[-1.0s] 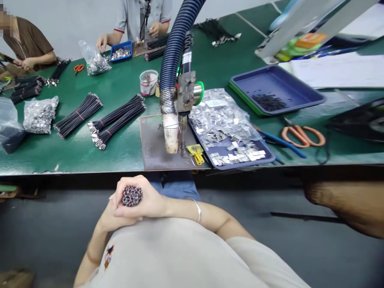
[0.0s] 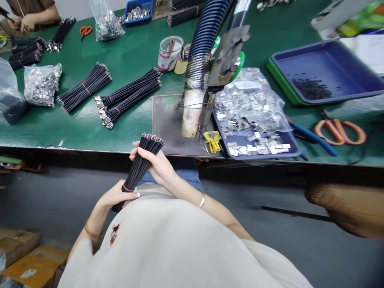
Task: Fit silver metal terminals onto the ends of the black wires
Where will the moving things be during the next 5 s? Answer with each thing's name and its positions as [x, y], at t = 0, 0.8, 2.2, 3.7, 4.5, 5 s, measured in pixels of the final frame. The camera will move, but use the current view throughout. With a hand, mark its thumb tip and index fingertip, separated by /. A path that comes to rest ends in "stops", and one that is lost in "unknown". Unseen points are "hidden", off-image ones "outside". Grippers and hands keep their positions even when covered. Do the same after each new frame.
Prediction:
bundle of black wires with red band: [139, 168] [133, 168] [134, 157] [137, 146] [134, 148] [79, 159]
left hand: [142, 196]/[130, 196] [139, 193]/[127, 198] [126, 173]/[124, 168] [123, 159]/[116, 168] [117, 155]/[108, 163] [82, 172]/[76, 181]
right hand: [137, 149]/[133, 145] [130, 150]/[130, 148] [139, 127]/[146, 138] [151, 154]/[150, 158] [150, 168]/[145, 171] [148, 173]/[142, 174]

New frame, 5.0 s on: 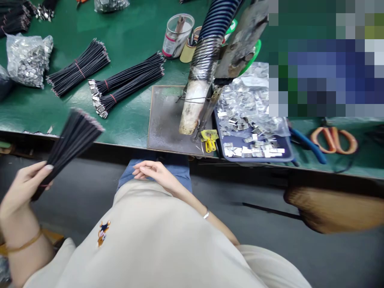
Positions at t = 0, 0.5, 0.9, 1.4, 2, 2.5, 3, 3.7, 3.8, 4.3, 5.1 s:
bundle of black wires with red band: [66, 149] [132, 161] [134, 160] [143, 134] [157, 129] [152, 129] stops
single black wire: hidden hidden hidden hidden hidden hidden [152, 139] [148, 145] [149, 145] [150, 145] [148, 147]
silver metal terminal: hidden hidden hidden hidden hidden hidden [268, 150] [257, 146] [242, 160] [197, 150] [194, 149]
thin piece of solder wire: [200, 146] [200, 146] [200, 146] [200, 146] [200, 146] [232, 159] [281, 152] [233, 145] [227, 144] [198, 140] [196, 136]
left hand: [69, 163]/[63, 172] [107, 182]/[103, 179] [128, 164]/[127, 166] [139, 130]/[123, 135] [163, 131]/[160, 130] [169, 140]/[169, 142] [185, 151]/[186, 153] [193, 155]/[191, 153] [194, 154]/[192, 152] [195, 154]/[192, 156] [198, 154]/[192, 156]
right hand: [138, 168]/[133, 169] [141, 151]/[131, 150] [138, 156]/[130, 151] [157, 166]/[145, 157] [208, 157]/[209, 156] [223, 181]/[225, 189] [269, 147]/[267, 154] [261, 141]/[264, 150] [245, 149]/[250, 158] [198, 153]/[196, 155] [205, 151]/[200, 152]

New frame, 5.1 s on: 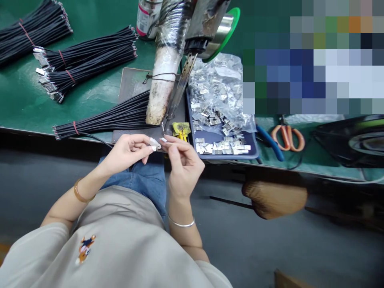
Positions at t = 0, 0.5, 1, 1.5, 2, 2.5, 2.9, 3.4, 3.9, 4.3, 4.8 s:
silver metal terminal: [158, 145] [160, 143] [162, 144] [163, 138] [164, 134] [165, 135] [166, 135] [167, 134] [166, 136] [168, 138] [166, 135]
thin piece of solder wire: [163, 131] [173, 131] [175, 132] [168, 145] hidden hidden hidden hidden [179, 153] [192, 144] [185, 140]
left hand: [161, 151]/[156, 154] [163, 146]/[158, 150] [161, 148]/[160, 151] [162, 142]/[163, 144] [165, 138]/[164, 139] [163, 138]/[163, 141] [163, 137]/[163, 140] [163, 138]/[164, 140] [160, 139]/[162, 142] [158, 143]/[159, 147] [161, 140]/[162, 144]
right hand: [170, 148]/[165, 149] [174, 150]/[175, 151] [173, 146]/[174, 147] [165, 148]/[167, 153] [168, 142]/[169, 146] [167, 143]/[167, 149] [167, 139]/[167, 143] [168, 140]/[169, 146] [167, 142]/[167, 148] [203, 149]/[206, 144] [167, 141]/[167, 144]

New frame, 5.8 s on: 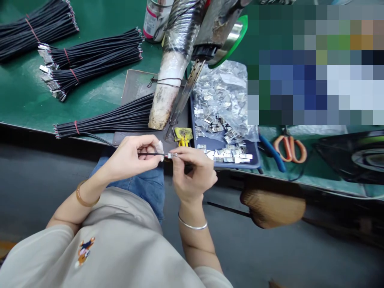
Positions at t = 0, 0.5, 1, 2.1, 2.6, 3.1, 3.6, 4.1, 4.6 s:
silver metal terminal: [170, 155] [162, 154] [166, 145] [166, 141] hidden hidden hidden hidden hidden
silver metal terminal: hidden hidden hidden hidden hidden hidden [211, 145] [176, 148] [174, 150]
thin piece of solder wire: [175, 137] [178, 142] [176, 149] [181, 160] [228, 135] hidden hidden hidden [180, 128]
left hand: [161, 158]/[161, 160] [159, 158]/[160, 165] [163, 148]/[158, 154] [161, 144]/[159, 149] [147, 168]/[149, 168] [146, 133]/[146, 134] [148, 146]/[149, 148] [156, 152]/[157, 154] [159, 151]/[157, 154]
right hand: [173, 154]/[174, 158] [165, 157]/[164, 159] [177, 154]/[180, 153] [168, 150]/[167, 157] [227, 154]/[230, 155] [209, 133]/[214, 135] [214, 141]/[218, 143] [179, 153]/[179, 156] [177, 154]/[174, 157]

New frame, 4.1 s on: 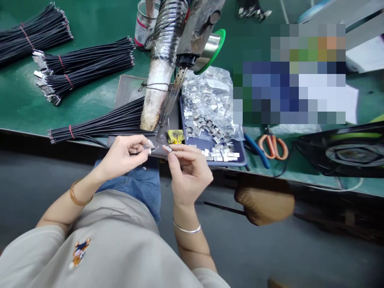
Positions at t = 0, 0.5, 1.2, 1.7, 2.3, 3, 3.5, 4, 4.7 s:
silver metal terminal: [167, 149] [165, 151] [157, 150] [154, 149] [158, 143] [159, 142] [160, 139] [160, 142] [160, 145]
thin piece of solder wire: hidden [170, 130] [159, 135] [170, 152] hidden hidden hidden hidden hidden
left hand: [149, 153]/[150, 155] [151, 152]/[150, 155] [152, 156]/[152, 160] [158, 152]/[155, 155] [156, 145]/[155, 151] [156, 144]/[158, 147] [156, 141]/[158, 146] [156, 143]/[157, 148] [155, 148]/[157, 151]
right hand: [170, 154]/[170, 156] [168, 155]/[166, 157] [158, 154]/[156, 156] [171, 156]/[167, 154] [159, 155]/[160, 159] [163, 150]/[163, 156] stops

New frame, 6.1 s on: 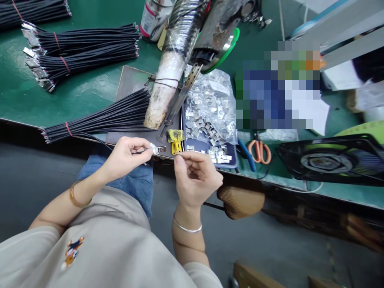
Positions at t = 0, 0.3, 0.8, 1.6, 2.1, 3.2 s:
silver metal terminal: [161, 150] [160, 150] [161, 147] [162, 140] [160, 142] [153, 168]
thin piece of solder wire: [182, 144] [186, 147] [194, 153] hidden hidden [229, 150]
left hand: [158, 152]/[153, 159] [157, 152]/[155, 158] [156, 149]/[153, 155] [160, 141]/[158, 147] [158, 144]/[155, 149] [148, 171]/[149, 175]
right hand: [176, 156]/[175, 157] [166, 154]/[165, 154] [191, 157]/[192, 153] [164, 148]/[164, 152] [163, 151]/[164, 158] [238, 163]/[240, 156]

